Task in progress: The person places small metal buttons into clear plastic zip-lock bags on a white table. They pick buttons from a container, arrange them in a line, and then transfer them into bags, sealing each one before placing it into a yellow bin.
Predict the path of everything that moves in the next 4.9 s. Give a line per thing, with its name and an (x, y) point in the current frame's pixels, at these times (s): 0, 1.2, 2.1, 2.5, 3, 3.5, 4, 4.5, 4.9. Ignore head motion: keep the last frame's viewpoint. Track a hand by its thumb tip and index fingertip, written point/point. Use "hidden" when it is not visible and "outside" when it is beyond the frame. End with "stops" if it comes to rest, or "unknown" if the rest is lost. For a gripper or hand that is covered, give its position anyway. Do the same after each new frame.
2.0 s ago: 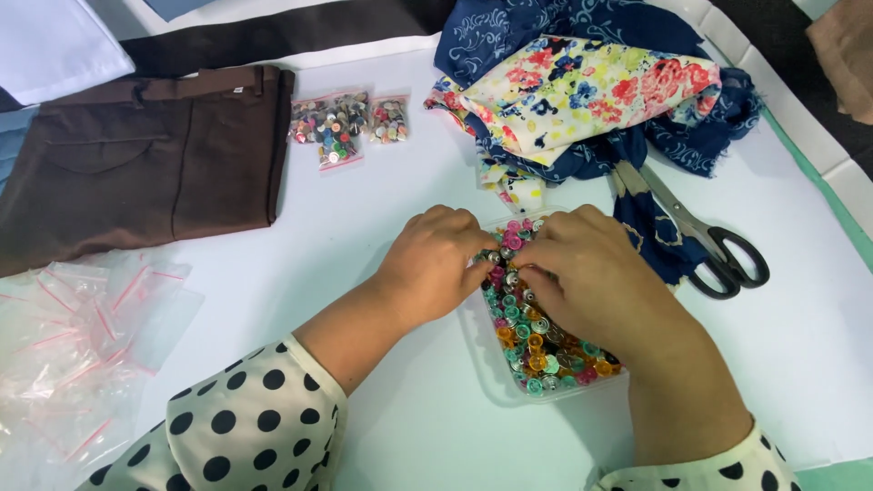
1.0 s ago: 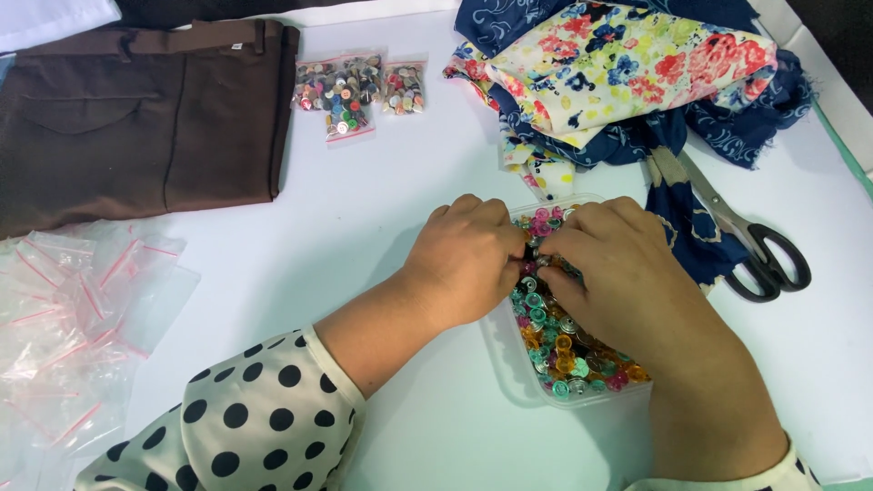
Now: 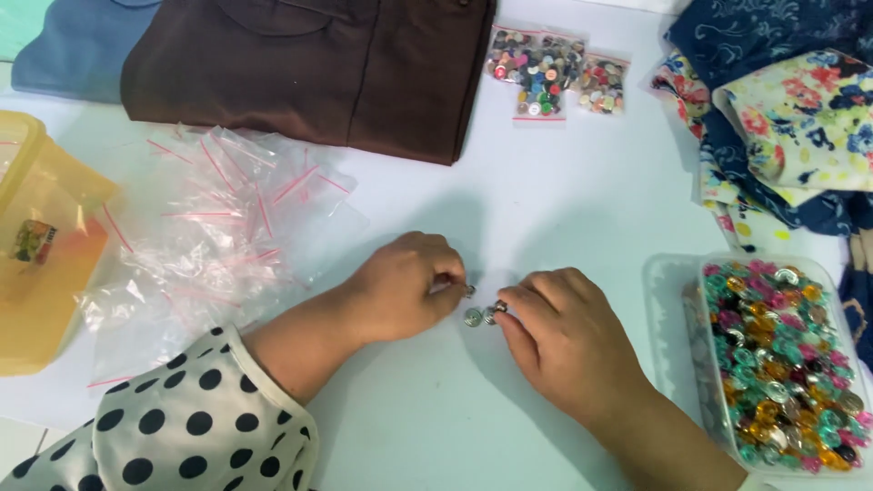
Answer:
small metal button: (498, 311) (525, 314) stops
small metal button: (468, 289) hidden (489, 307) stops
small metal button: hidden hidden hidden hidden hidden hidden (802, 323) (802, 315) (716, 313)
left hand: (455, 288)/(454, 293) (498, 341)/(507, 307) (726, 332)/(734, 326) (728, 344)/(723, 322) (719, 333)/(717, 316) (721, 332)/(723, 317) (739, 325)/(747, 311) (728, 316)/(754, 310) (721, 316)/(739, 315)
right hand: (501, 314)/(502, 298) (592, 366)/(585, 327) (791, 336)/(789, 313) (804, 350)/(780, 333) (775, 349)/(764, 321) (787, 351)/(765, 318) (808, 338)/(806, 316) (819, 332)/(812, 313) (802, 334)/(793, 318)

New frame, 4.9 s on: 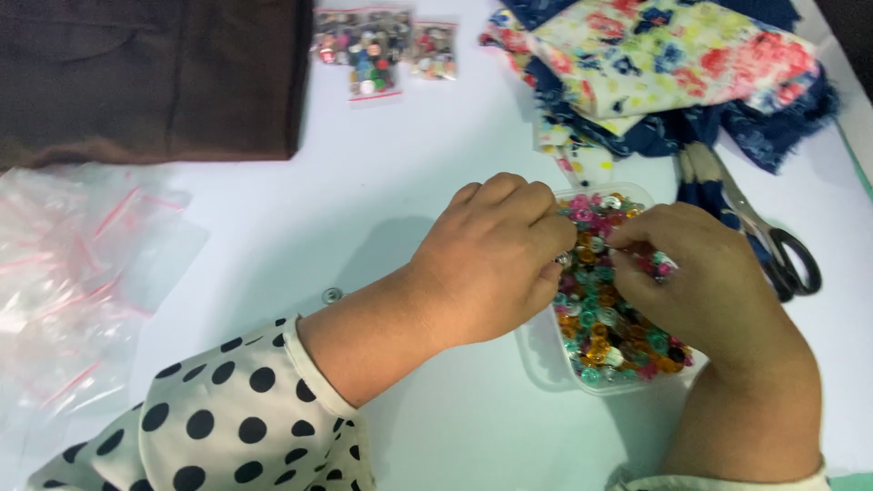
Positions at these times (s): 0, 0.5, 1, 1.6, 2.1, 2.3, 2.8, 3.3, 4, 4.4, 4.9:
small metal button: (562, 259) (324, 265) (325, 284) hidden hidden hidden hidden hidden hidden hidden hidden
small metal button: (556, 255) (480, 269) (412, 282) (389, 296) (414, 289) stops
left hand: (536, 257)/(549, 253) (322, 271)/(321, 261) (318, 292)/(321, 278) (358, 309)/(353, 290) (367, 328)/(360, 281) (376, 319)/(375, 285) (556, 260)/(576, 241) (576, 225)/(570, 220) (581, 226)/(586, 218) (578, 238)/(589, 226) (416, 266)/(423, 262)
right hand: (622, 260)/(611, 246) (405, 297)/(396, 299) (404, 287)/(394, 279) (376, 303)/(373, 292) (417, 304)/(404, 292) (595, 227)/(581, 209) (621, 243)/(621, 228) (607, 246)/(610, 237) (609, 251)/(611, 238) (609, 249)/(611, 238) (613, 230)/(621, 227)

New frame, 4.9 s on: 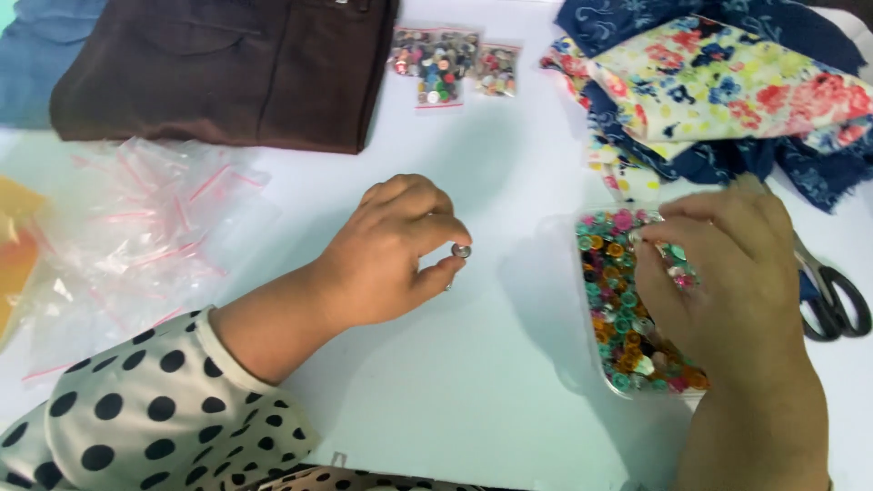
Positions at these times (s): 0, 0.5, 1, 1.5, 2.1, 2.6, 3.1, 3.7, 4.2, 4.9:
small metal button: (461, 251) (387, 316) (423, 301) stops
small metal button: (636, 237) (420, 305) (440, 300) stops
left hand: (453, 257)/(461, 252) (388, 315)/(384, 308) (405, 324)/(408, 275) (399, 319)/(402, 273) (398, 316)/(401, 267) (401, 310)/(399, 275) (403, 314)/(406, 271) (402, 304)/(405, 266) (497, 334)/(507, 301) (652, 210)/(665, 207)
right hand: (641, 235)/(649, 233) (418, 307)/(419, 301) (433, 314)/(433, 269) (423, 316)/(428, 271) (423, 318)/(424, 277) (429, 315)/(428, 278) (419, 326)/(421, 280) (712, 223)/(701, 204) (681, 222)/(657, 209) (730, 214)/(729, 205)

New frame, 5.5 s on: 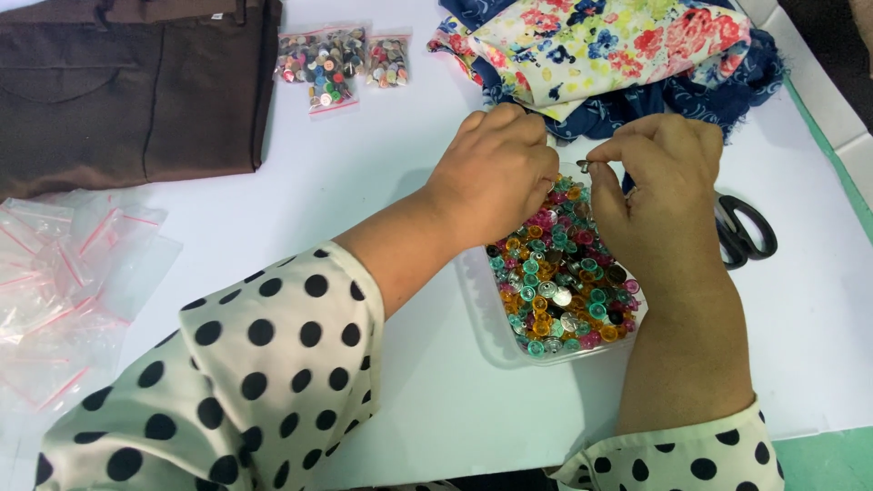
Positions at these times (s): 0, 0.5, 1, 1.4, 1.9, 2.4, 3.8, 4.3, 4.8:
small metal button: (584, 165) (373, 298) (324, 286) (334, 298) hidden hidden hidden hidden hidden
small metal button: (401, 236) (268, 283) (286, 294) (289, 305) (293, 319) hidden hidden hidden hidden
left hand: (545, 175)/(547, 182) (262, 282)/(263, 283) (278, 289)/(272, 293) (285, 311)/(279, 314) (306, 346)/(300, 292) (324, 333)/(311, 297) (310, 335)/(304, 295) (304, 344)/(303, 304) (297, 339)/(301, 327)
right hand: (599, 165)/(593, 160) (392, 294)/(391, 283) (329, 279)/(336, 284) (340, 281)/(328, 282) (329, 327)/(323, 292) (335, 327)/(327, 293) (362, 322)/(343, 287) stops

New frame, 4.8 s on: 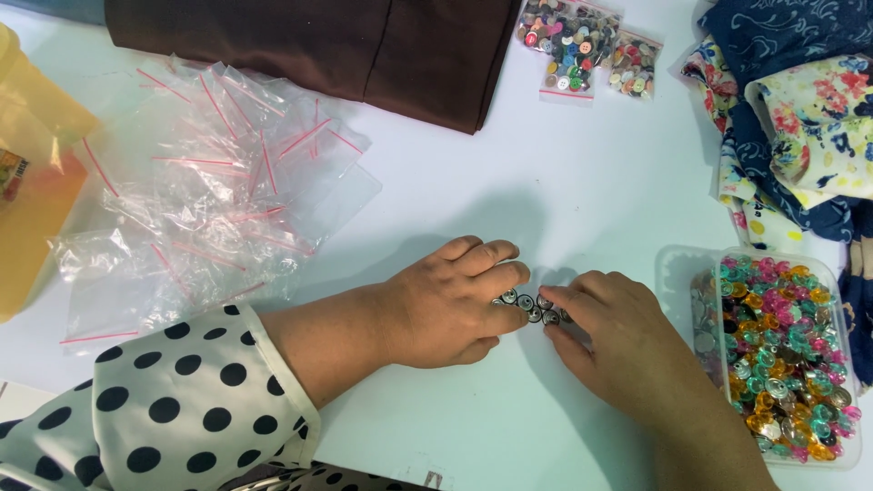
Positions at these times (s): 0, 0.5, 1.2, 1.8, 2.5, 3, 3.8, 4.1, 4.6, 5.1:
left hand: (493, 330)/(509, 322) (488, 331)/(514, 294) (489, 329)/(511, 281) (503, 323)/(507, 280) (485, 318)/(476, 290) (504, 320)/(493, 290) (508, 324)/(500, 289) (509, 323)/(500, 290) (504, 325)/(505, 289) (497, 325)/(494, 288)
right hand: (551, 334)/(542, 293) (551, 333)/(544, 289) (550, 330)/(543, 292) (551, 334)/(550, 288) (554, 334)/(545, 296) (534, 330)/(533, 291) (529, 330)/(527, 296) (529, 331)/(527, 295) (530, 335)/(527, 289) (535, 329)/(530, 289)

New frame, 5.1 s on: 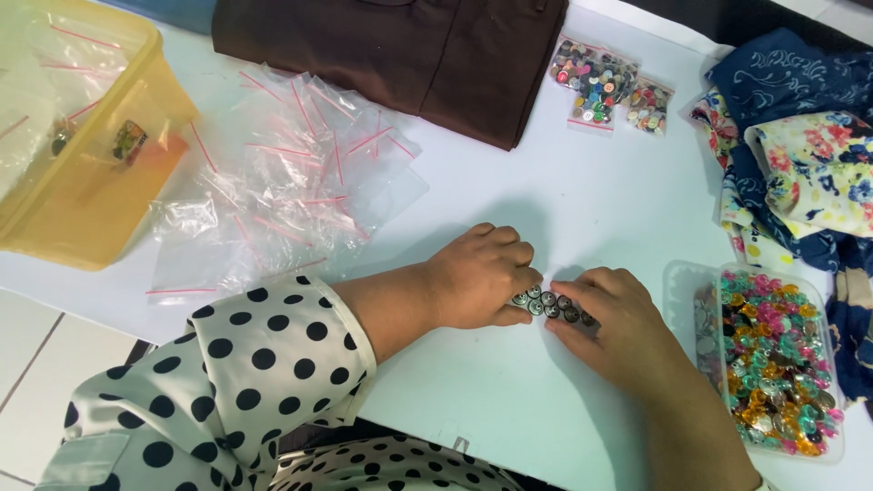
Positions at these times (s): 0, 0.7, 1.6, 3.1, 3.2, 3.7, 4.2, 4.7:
small clear zip-lock bag: hidden hidden (312, 343) (397, 329) (437, 323) (549, 283) (542, 276) (549, 293)
left hand: (523, 316)/(522, 284) (536, 327)/(548, 286) (232, 361)/(235, 336) (297, 322)/(299, 281) (327, 347)/(336, 305) (562, 238)/(566, 243) (539, 243)/(542, 246) (555, 280)/(533, 272)
right hand: (557, 322)/(554, 287) (559, 317)/(572, 275) (364, 358)/(364, 346) (431, 339)/(429, 345) (473, 336)/(465, 336) (560, 286)/(575, 265) (571, 291)/(568, 281) (579, 289)/(586, 271)

